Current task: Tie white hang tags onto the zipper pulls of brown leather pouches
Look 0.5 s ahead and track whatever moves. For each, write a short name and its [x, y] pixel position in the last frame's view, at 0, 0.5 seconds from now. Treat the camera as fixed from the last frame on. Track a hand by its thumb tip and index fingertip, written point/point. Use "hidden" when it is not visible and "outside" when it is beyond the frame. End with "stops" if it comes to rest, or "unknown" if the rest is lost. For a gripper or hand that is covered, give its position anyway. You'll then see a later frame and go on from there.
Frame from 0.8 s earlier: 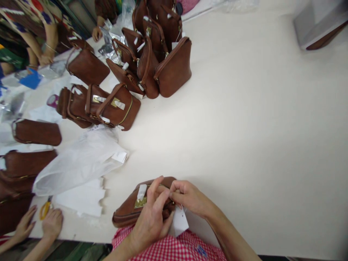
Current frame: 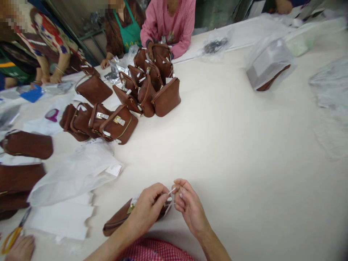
brown leather pouch: [134, 215] [133, 226]
left hand: [168, 194]/[170, 203] [170, 206]/[170, 209]
right hand: [178, 190]/[175, 186] [179, 197]/[172, 179]

